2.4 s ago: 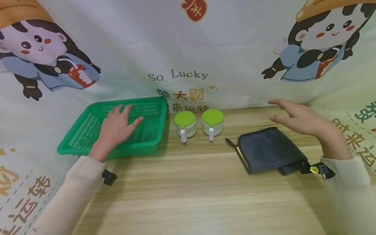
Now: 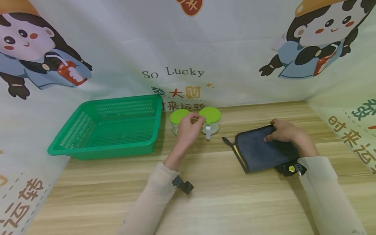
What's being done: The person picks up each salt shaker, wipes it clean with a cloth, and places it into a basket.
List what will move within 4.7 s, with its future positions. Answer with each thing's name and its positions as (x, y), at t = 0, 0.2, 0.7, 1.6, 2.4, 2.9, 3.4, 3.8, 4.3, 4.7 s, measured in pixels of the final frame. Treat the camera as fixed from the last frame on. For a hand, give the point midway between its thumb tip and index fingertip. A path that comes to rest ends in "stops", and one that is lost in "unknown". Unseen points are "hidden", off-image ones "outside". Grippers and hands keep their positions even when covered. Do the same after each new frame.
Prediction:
dark gray cloth: (266, 149) (265, 148) (265, 141) (269, 116) (261, 118) stops
left hand: (199, 118) (201, 119) (200, 122) (204, 128) (209, 131) stops
right hand: (257, 129) (261, 130) (256, 128) (261, 100) (256, 100) (255, 100) stops

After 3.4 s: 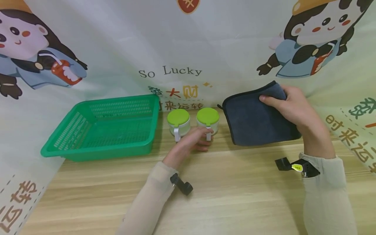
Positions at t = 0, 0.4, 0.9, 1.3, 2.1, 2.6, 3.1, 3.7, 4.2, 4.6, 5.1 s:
green-lidded salt shaker: (207, 121) (207, 121) (207, 121) (207, 121) (207, 122) (206, 122) (206, 117) (207, 106) stops
dark gray cloth: (258, 116) (258, 117) (259, 116) (257, 117) (252, 118) (249, 122) (243, 128) (235, 143) (228, 146) (231, 141) (231, 143)
left hand: (206, 130) (206, 131) (206, 131) (207, 131) (205, 130) (200, 126) (200, 121) (201, 114) stops
right hand: (253, 100) (252, 100) (253, 100) (251, 101) (249, 99) (244, 98) (238, 104) (219, 111) (210, 118) (216, 113) (217, 114)

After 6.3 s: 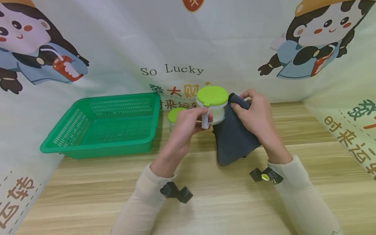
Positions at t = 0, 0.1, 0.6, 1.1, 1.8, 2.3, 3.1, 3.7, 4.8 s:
green-lidded salt shaker: (212, 104) (212, 104) (201, 100) (202, 101) (201, 100) (206, 101) (207, 103) (208, 103) (215, 106)
dark gray cloth: (235, 133) (233, 131) (222, 127) (219, 120) (216, 120) (224, 119) (221, 123) (222, 123) (230, 125)
left hand: (204, 112) (204, 112) (198, 109) (201, 111) (202, 112) (205, 114) (206, 114) (208, 116) (213, 120)
right hand: (229, 103) (225, 103) (215, 105) (219, 99) (216, 99) (222, 95) (223, 95) (222, 95) (228, 93)

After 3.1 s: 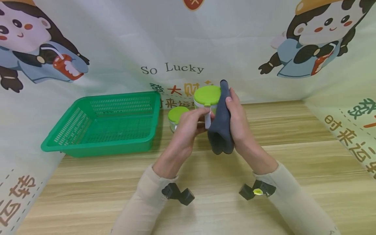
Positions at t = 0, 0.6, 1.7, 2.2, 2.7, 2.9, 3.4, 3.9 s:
green-lidded salt shaker: (207, 102) (208, 102) (215, 105) (228, 111) (209, 99) (207, 99) (216, 103) (205, 101)
dark gray cloth: (222, 122) (222, 122) (230, 124) (242, 129) (229, 113) (228, 110) (234, 120) (224, 118)
left hand: (206, 113) (208, 115) (213, 119) (218, 124) (205, 111) (202, 111) (207, 115) (203, 111)
right hand: (223, 94) (223, 94) (228, 92) (237, 97) (213, 96) (212, 101) (223, 105) (218, 105)

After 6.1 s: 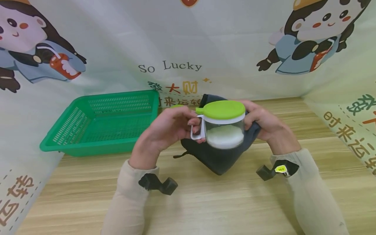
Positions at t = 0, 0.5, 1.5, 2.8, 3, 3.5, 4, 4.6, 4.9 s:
green-lidded salt shaker: (224, 124) (215, 108) (204, 95) (190, 93) stops
dark gray cloth: (220, 151) (226, 137) (216, 129) (212, 129) stops
left hand: (187, 120) (183, 110) (181, 107) (173, 102) (173, 102) (174, 102) stops
right hand: (226, 121) (225, 115) (216, 111) (214, 114) stops

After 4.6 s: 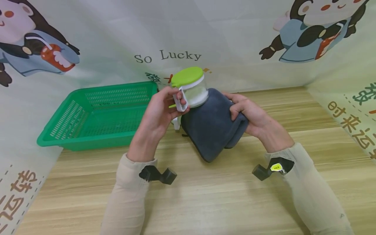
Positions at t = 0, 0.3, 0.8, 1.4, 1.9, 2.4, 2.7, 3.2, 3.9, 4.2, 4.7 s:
green-lidded salt shaker: (190, 87) (191, 87) (190, 87) (191, 87) (190, 86) (191, 85) (197, 86) (196, 85) (202, 87) (200, 86) (197, 87)
dark gray cloth: (213, 123) (213, 124) (213, 123) (213, 124) (214, 123) (213, 121) (211, 121) (211, 125) (208, 133) (213, 129) (212, 129)
left hand: (174, 95) (174, 95) (175, 94) (175, 94) (174, 94) (174, 96) (178, 99) (178, 97) (185, 98) (183, 97) (180, 96)
right hand: (215, 107) (215, 107) (215, 107) (215, 107) (216, 107) (216, 105) (214, 105) (212, 108) (209, 114) (213, 110) (214, 108)

